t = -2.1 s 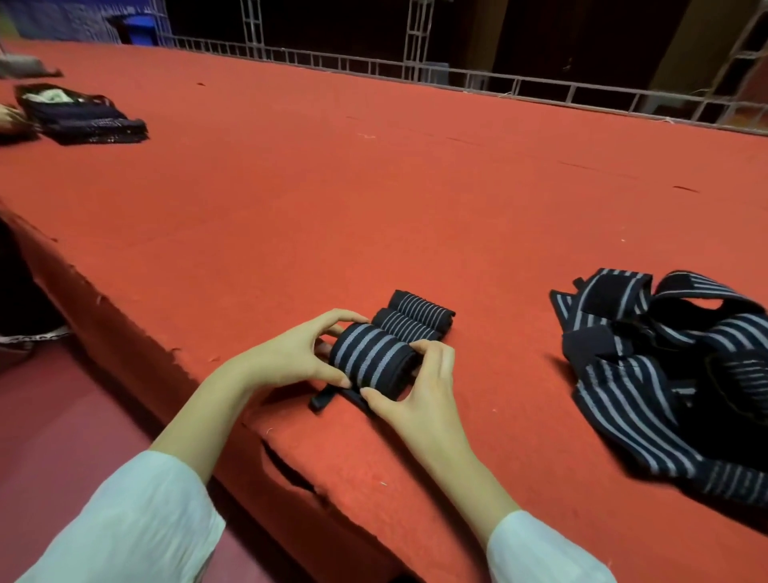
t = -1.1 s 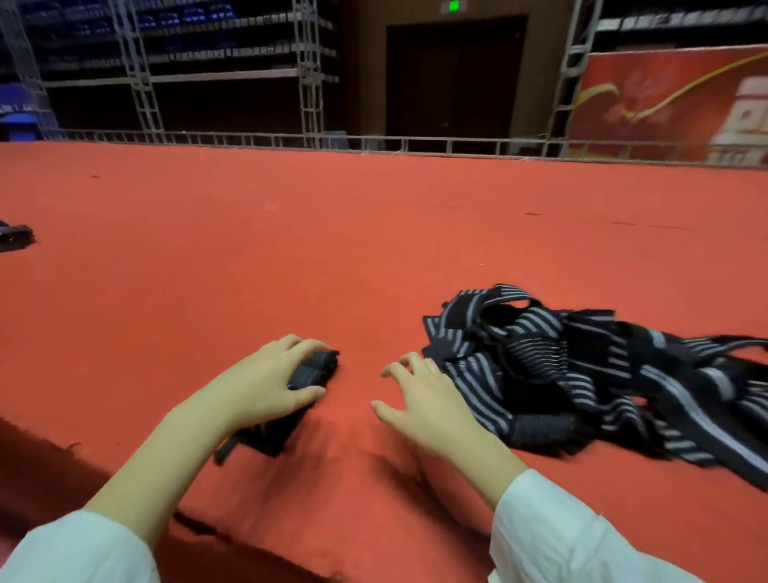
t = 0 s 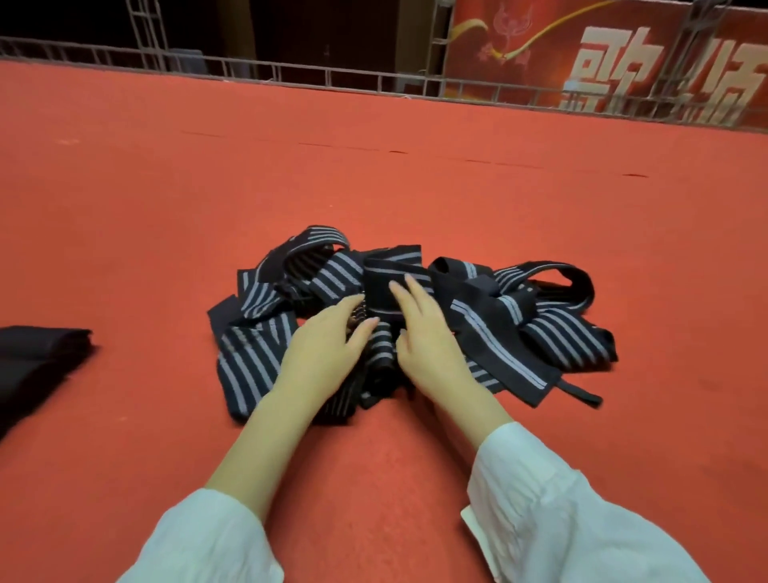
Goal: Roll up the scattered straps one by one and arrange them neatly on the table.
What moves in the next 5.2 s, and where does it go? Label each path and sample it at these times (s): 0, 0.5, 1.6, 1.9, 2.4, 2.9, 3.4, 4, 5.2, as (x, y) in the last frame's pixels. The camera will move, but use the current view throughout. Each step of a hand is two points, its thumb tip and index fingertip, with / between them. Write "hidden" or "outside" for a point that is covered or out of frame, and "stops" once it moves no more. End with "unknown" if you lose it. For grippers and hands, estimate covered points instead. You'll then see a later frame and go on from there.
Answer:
black grey-striped strap with velcro tab: (396, 282) (414, 297) (439, 343) (440, 347) (432, 358) (432, 357) (432, 357) (440, 362) (472, 349)
left hand: (376, 316)/(364, 287) (389, 324)/(376, 291) (447, 305)/(419, 300) (436, 323)/(418, 325) (392, 299)/(381, 260) (395, 299)/(378, 270) (396, 285)/(386, 286) (395, 308)/(388, 310) (457, 282)/(442, 279)
right hand: (405, 332)/(394, 279) (432, 334)/(426, 306) (438, 326)/(448, 351) (401, 285)/(410, 282) (394, 286)/(402, 290) (406, 293)/(409, 303) (414, 273)/(413, 288) (444, 281)/(450, 304) (479, 278)/(485, 274)

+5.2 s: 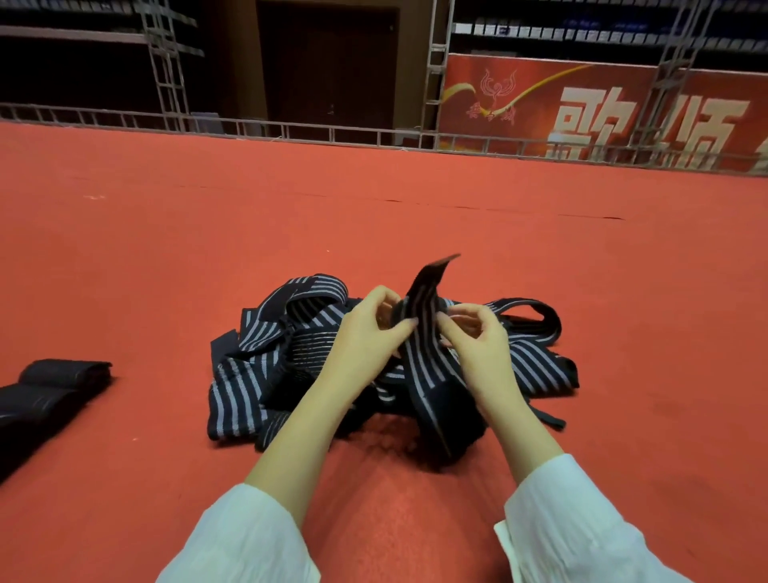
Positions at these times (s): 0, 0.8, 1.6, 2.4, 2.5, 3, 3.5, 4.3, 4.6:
black grey-striped strap with velcro tab: (432, 373) hidden outside (459, 553) (459, 548) (460, 531) (446, 497) stops
black grey-striped strap with black velcro patch: hidden hidden (379, 390) (379, 390) (379, 390) (379, 390) (390, 388) (392, 385) (377, 370)
left hand: (417, 316)/(405, 314) outside (435, 480)/(432, 482) (439, 446)/(441, 412) (435, 443)/(438, 412) (434, 441)/(437, 414) (371, 416)/(365, 403) (397, 387)/(390, 394) (366, 368)/(365, 382)
right hand: (437, 313)/(442, 310) outside (474, 495)/(469, 496) (461, 455)/(459, 429) (459, 454)/(455, 431) (463, 449)/(457, 423) (412, 399)/(406, 366) (429, 394)/(427, 371) (411, 402)/(406, 384)

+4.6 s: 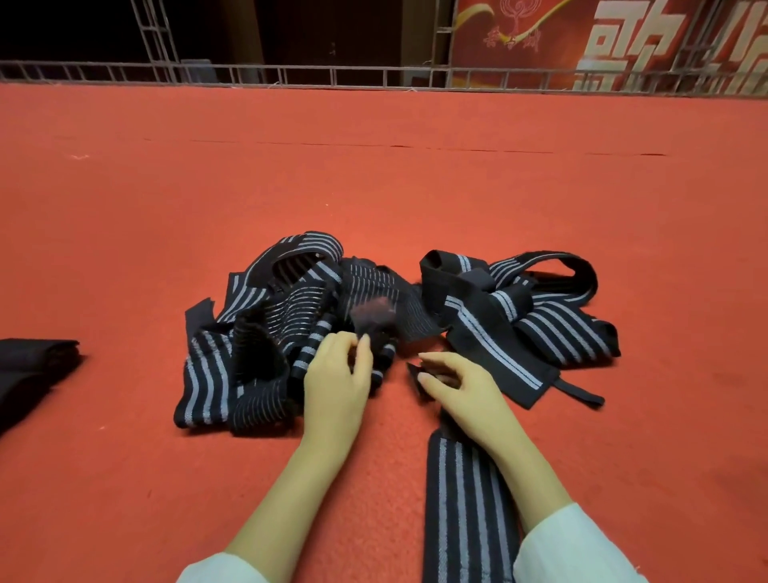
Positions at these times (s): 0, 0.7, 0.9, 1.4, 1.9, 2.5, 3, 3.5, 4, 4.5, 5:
black grey-striped strap with black velcro patch: (377, 343) (403, 337) (417, 342) (402, 357) (404, 316) (361, 245) (359, 242) (390, 268) (411, 262) (394, 375) (380, 391)
left hand: (364, 340)/(364, 356) (413, 373)/(392, 312) (413, 338)/(397, 288) (402, 361)/(392, 337) (380, 320)/(385, 322) (355, 202)/(359, 209) (360, 199)/(363, 184) (380, 337)/(380, 326) (323, 338)/(322, 314) (408, 289)/(409, 292) (378, 333)/(379, 316)
right hand: (419, 378)/(413, 356) (424, 327)/(411, 345) (434, 325)/(418, 324) (425, 325)/(411, 321) (387, 359)/(393, 329) (375, 262)/(360, 261) (368, 283)/(362, 271) (417, 243)/(410, 248) (441, 182)/(431, 174) (389, 341)/(393, 364) (391, 314)/(389, 325)

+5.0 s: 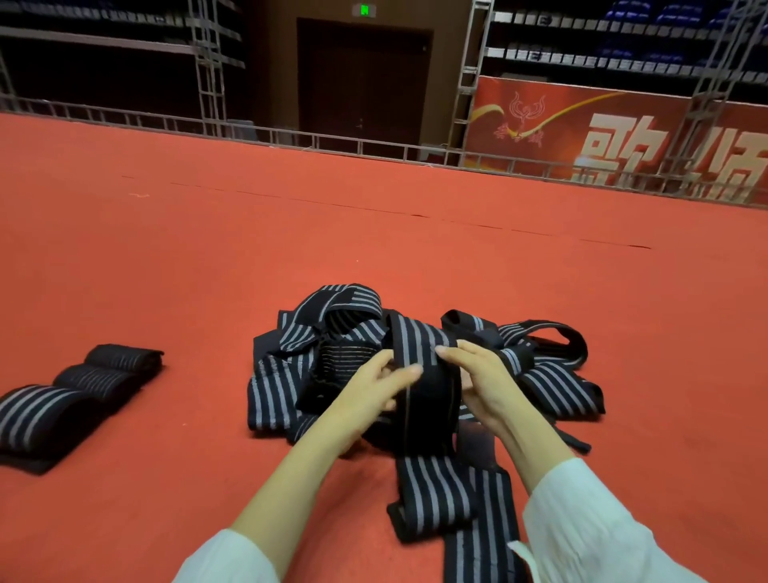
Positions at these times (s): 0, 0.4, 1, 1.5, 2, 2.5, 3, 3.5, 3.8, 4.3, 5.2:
black grey-striped strap with black velcro patch: (426, 409) (429, 412) (433, 425) (404, 424) (396, 433) (393, 435) (434, 388) (527, 439) outside outside (474, 547)
left hand: (425, 367)/(424, 355) (414, 348)/(411, 355) (419, 350)/(402, 325) (386, 322)/(382, 327) (375, 344)/(371, 351) (374, 338)/(369, 344) (435, 326)/(438, 316) (594, 221)/(612, 195) outside (495, 466)/(490, 471) (464, 428)/(463, 435)
right hand: (432, 355)/(435, 361) (429, 373)/(413, 368) (443, 341)/(426, 343) (427, 336)/(431, 349) (404, 340)/(401, 343) (426, 313)/(427, 322) (458, 267)/(455, 261) (691, 28)/(659, 27) outside (508, 494)/(509, 493) (496, 467)/(502, 457)

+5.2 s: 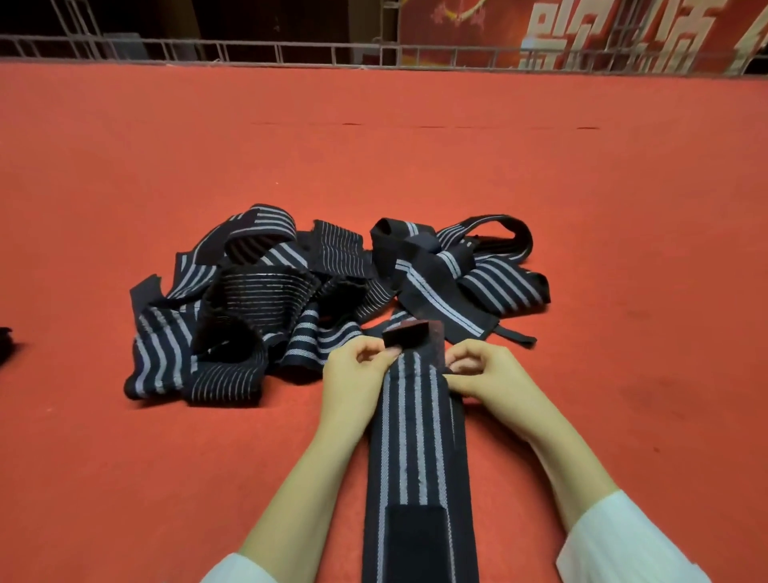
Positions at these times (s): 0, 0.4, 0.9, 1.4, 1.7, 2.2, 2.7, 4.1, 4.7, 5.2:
black grey-striped strap with black velcro patch: (415, 469) (417, 463) (416, 460) (413, 458) (414, 456) (412, 456) (424, 455) (423, 490) (425, 477) (425, 469)
left hand: (397, 347)/(394, 356) (401, 343)/(397, 349) (398, 345)/(395, 355) (403, 343)/(398, 343) (398, 333)/(394, 340) (400, 343)/(386, 326) (429, 344)/(419, 345) (417, 326)/(427, 343) (417, 344)/(424, 329) (421, 358)/(425, 331)
right hand: (434, 382)/(439, 371) (428, 369)/(407, 357) (421, 359)/(409, 366) (414, 380)/(407, 353) (411, 379)/(407, 354) (406, 360)/(415, 356) (430, 344)/(437, 345) (417, 375)/(425, 357) (424, 359)/(438, 349) (423, 344)/(424, 348)

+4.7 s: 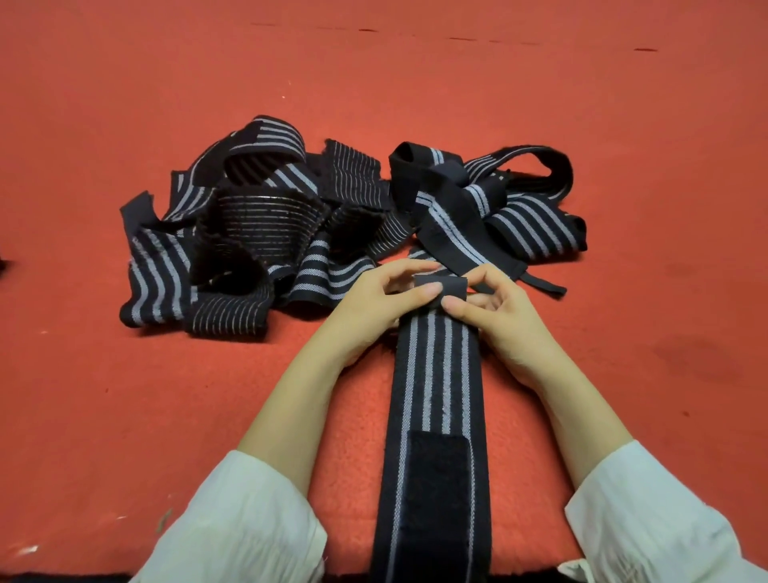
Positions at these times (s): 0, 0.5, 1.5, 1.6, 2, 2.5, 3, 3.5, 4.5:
black grey-striped strap with black velcro patch: (436, 421) (436, 413) (439, 390) (437, 390) (438, 388) (444, 378) (440, 372) (439, 367) (441, 352)
left hand: (436, 285)/(445, 269) (440, 300)/(446, 271) (437, 293)/(436, 268) (434, 290)/(430, 261) (435, 294)/(434, 261) (439, 290)/(446, 267) (443, 306)/(441, 263) (436, 298)/(432, 267) (431, 278)/(430, 270)
right hand: (444, 301)/(460, 292) (444, 285)/(444, 289) (444, 296)/(448, 266) (443, 292)/(439, 268) (439, 302)/(443, 269) (459, 275)/(443, 277) (446, 282)/(436, 269) (445, 275)/(433, 276) (442, 294)/(451, 246)

